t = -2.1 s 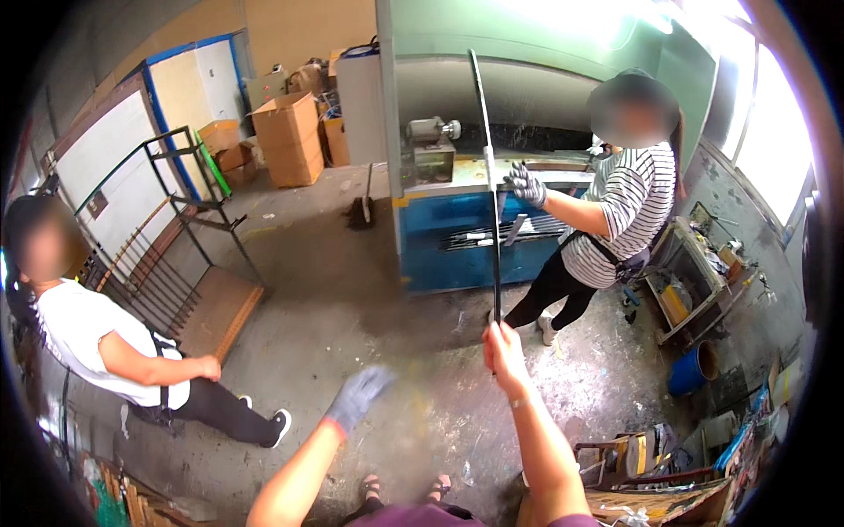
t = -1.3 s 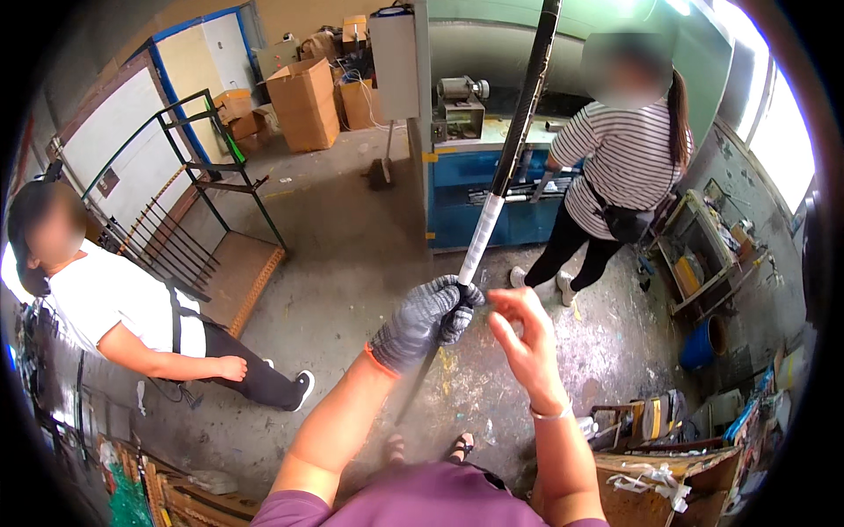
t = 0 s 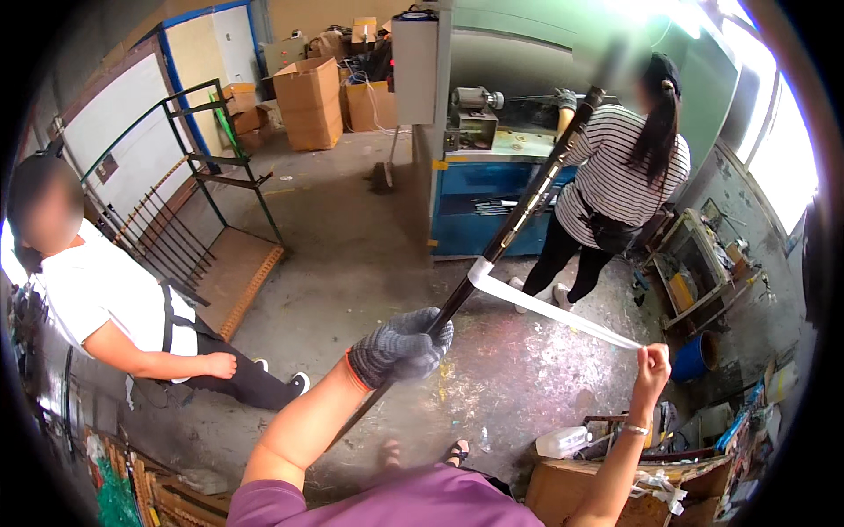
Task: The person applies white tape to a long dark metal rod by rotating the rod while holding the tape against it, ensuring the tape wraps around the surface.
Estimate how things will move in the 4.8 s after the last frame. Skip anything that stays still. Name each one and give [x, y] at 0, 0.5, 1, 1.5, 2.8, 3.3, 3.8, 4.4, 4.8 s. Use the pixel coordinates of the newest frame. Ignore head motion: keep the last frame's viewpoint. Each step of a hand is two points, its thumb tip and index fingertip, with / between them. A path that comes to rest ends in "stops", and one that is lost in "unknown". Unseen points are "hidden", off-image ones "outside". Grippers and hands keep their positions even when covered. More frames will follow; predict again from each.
long dark rod: [471, 279] [466, 264] [449, 281] [435, 280] [248, 249] hidden hidden hidden hidden
white tape strip: [547, 311] [541, 320] [544, 326] [535, 331] hidden hidden hidden hidden hidden
left hand: [425, 344]/[445, 336] [439, 305]/[459, 313] [434, 309]/[446, 320] [419, 300]/[427, 311] [330, 286]/[324, 277] [393, 391]/[394, 387] [385, 435]/[382, 424] [395, 440]/[391, 426] [362, 458]/[354, 454]
right hand: [642, 348]/[643, 357] [633, 375]/[635, 384] [653, 375]/[655, 384] [641, 386]/[644, 392] unknown

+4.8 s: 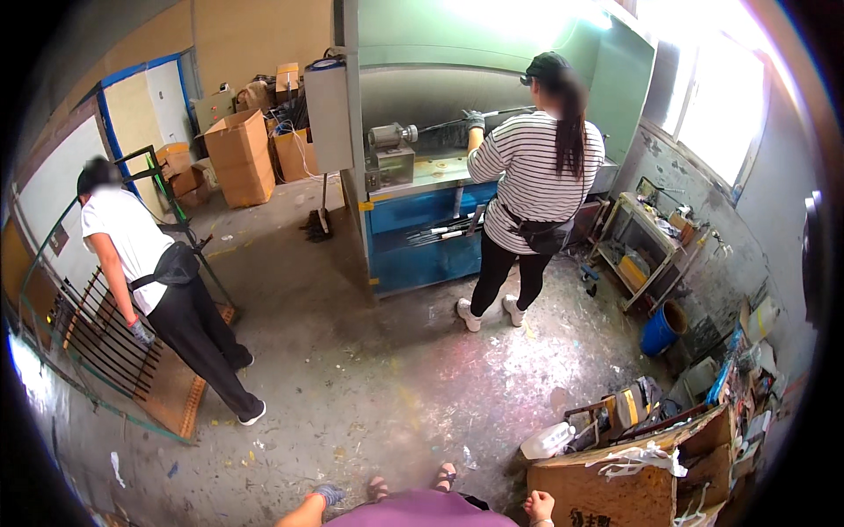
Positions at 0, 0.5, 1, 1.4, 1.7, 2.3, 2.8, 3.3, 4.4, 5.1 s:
long dark rod: [475, 119] [475, 119] [475, 119] [475, 119] [475, 119] [475, 119] [475, 119] [475, 119] [431, 219] [400, 287]
white tape strip: hidden hidden hidden hidden hidden hidden hidden hidden [411, 208] [404, 289]
left hand: [349, 496]/[340, 494] [361, 485]/[356, 483] [362, 487]/[355, 485] [361, 492]/[354, 488] [360, 492]/[353, 488] [358, 492]/[353, 488] [361, 492]/[356, 490] [364, 490]/[359, 488] [403, 307]/[420, 303] [397, 332]/[406, 329]
right hand: [532, 491]/[530, 495] [507, 499]/[506, 505] [511, 493]/[511, 493] [510, 494]/[510, 494] [506, 496]/[506, 498] [503, 501]/[503, 502] [508, 497]/[507, 500] [530, 407]/[527, 415] [459, 373]/[462, 386] [414, 326]/[412, 317]

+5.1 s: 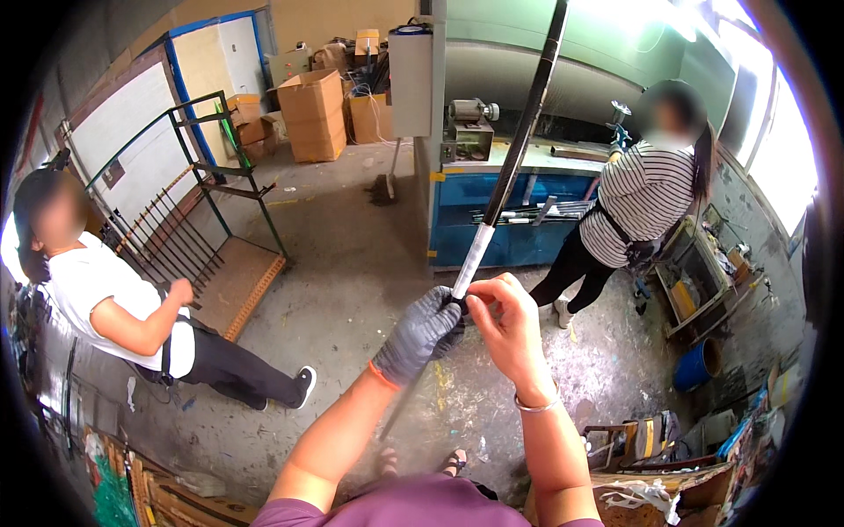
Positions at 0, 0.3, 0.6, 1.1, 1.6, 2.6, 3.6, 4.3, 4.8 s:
long dark rod: [476, 253] [465, 260] [430, 255] [338, 294] [377, 251] [225, 290] [205, 268] [241, 268] [278, 266]
white tape strip: [472, 261] [466, 267] [440, 262] [462, 321] [503, 306] [440, 298] [420, 285] [429, 286] [435, 291]
left hand: [456, 304]/[465, 303] [445, 310]/[454, 308] [436, 310]/[441, 309] [345, 377]/[368, 371] [388, 307]/[416, 309] [310, 319]/[317, 320] [273, 296]/[284, 299] [286, 294]/[296, 300] [310, 291]/[313, 298]
right hand: [475, 302]/[475, 292] [464, 302]/[466, 302] [464, 320]/[470, 314] [568, 297]/[571, 296] [608, 339]/[611, 349] [554, 322]/[555, 319] [547, 323]/[551, 322] [569, 327]/[572, 322] [579, 335]/[582, 331]

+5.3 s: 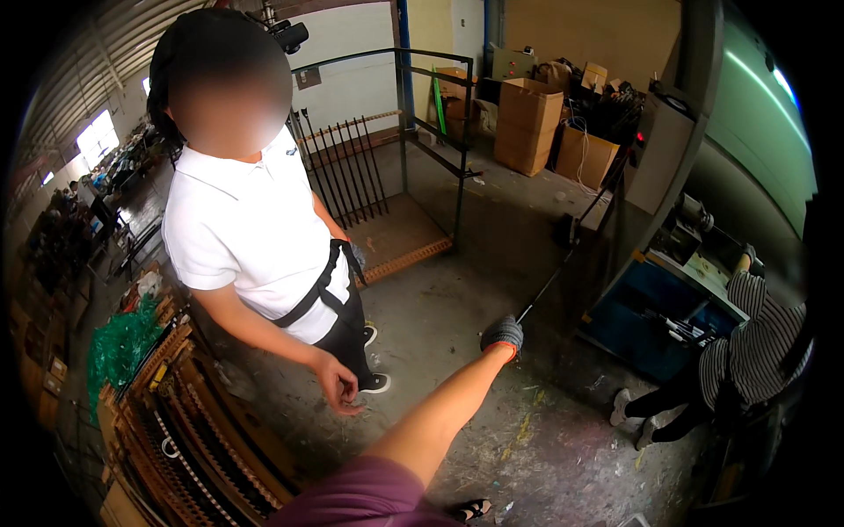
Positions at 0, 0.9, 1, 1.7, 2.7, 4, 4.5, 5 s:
long dark rod: [533, 303] [440, 279] [438, 275] [421, 197] hidden hidden hidden hidden
left hand: [514, 327]/[510, 328] [463, 309]/[459, 306] [463, 305]/[459, 302] [487, 461]/[490, 444] [413, 459]/[403, 454] [427, 464]/[420, 460] stops

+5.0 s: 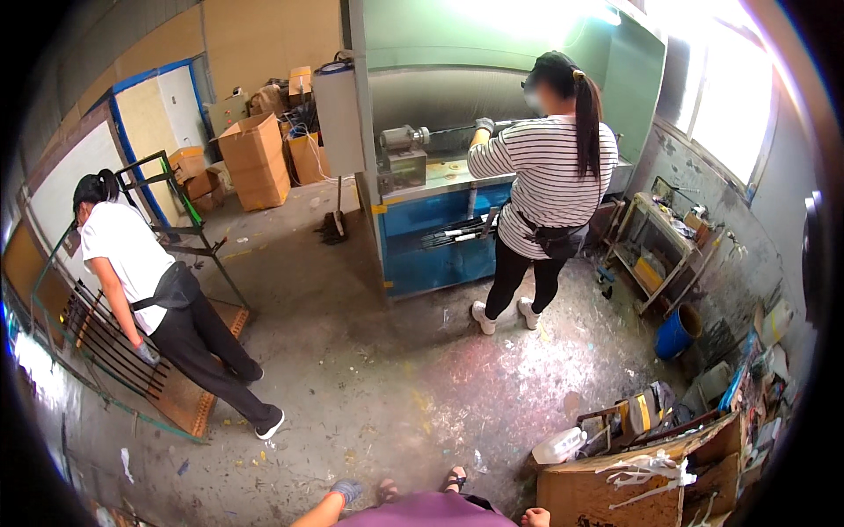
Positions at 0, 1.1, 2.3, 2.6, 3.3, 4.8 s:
long dark rod: [484, 125] [484, 125] [484, 125] [484, 125] [488, 171] [378, 290]
white tape strip: hidden hidden hidden hidden [493, 144] [358, 310]
left hand: [363, 490]/[361, 490] [375, 487]/[369, 486] [366, 491]/[363, 494] [363, 507]/[358, 509] [370, 493]/[365, 497] [356, 347]/[369, 347]
right hand: [527, 510]/[525, 510] [536, 506]/[537, 507] [555, 309]/[551, 308] [549, 271]/[544, 273] [477, 236]/[476, 249] [374, 347]/[373, 338]

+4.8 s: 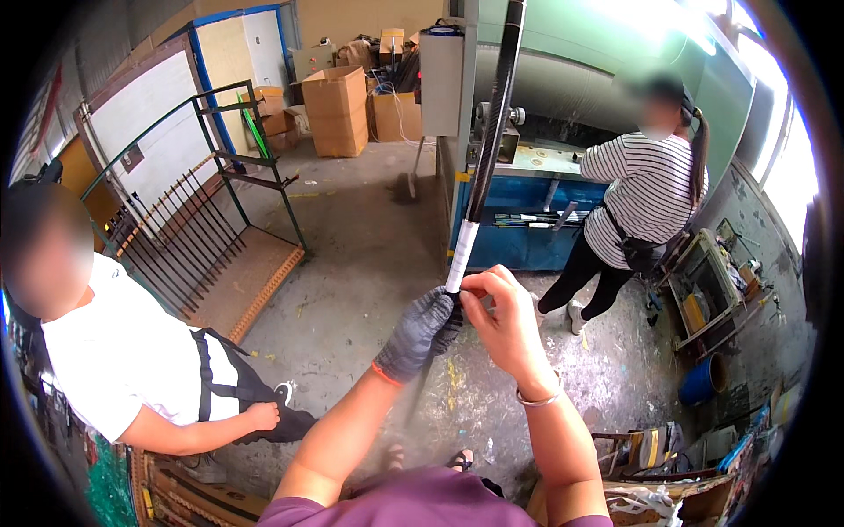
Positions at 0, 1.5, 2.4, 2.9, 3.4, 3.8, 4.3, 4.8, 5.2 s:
long dark rod: [463, 250] [416, 271] [376, 288] [343, 238] [354, 227] [350, 218] [360, 218] [358, 273] [287, 311]
white tape strip: [462, 257] [501, 310] [516, 270] [506, 266] [516, 267] [522, 262] [630, 328] [605, 441] [625, 482]
left hand: [450, 294]/[463, 296] [442, 342]/[466, 332] [420, 291]/[420, 289] [383, 276]/[393, 277] [387, 262]/[396, 261] [382, 253]/[400, 253] [382, 239]/[392, 244] [370, 277]/[365, 278] [334, 324]/[331, 322]
right hand: [469, 297]/[470, 288] [594, 310]/[601, 320] [608, 293]/[612, 297] [625, 290]/[629, 299] [644, 306]/[645, 317] [661, 307]/[663, 320] [673, 314]/[671, 316] [642, 448]/[644, 451] [668, 499]/[668, 500]

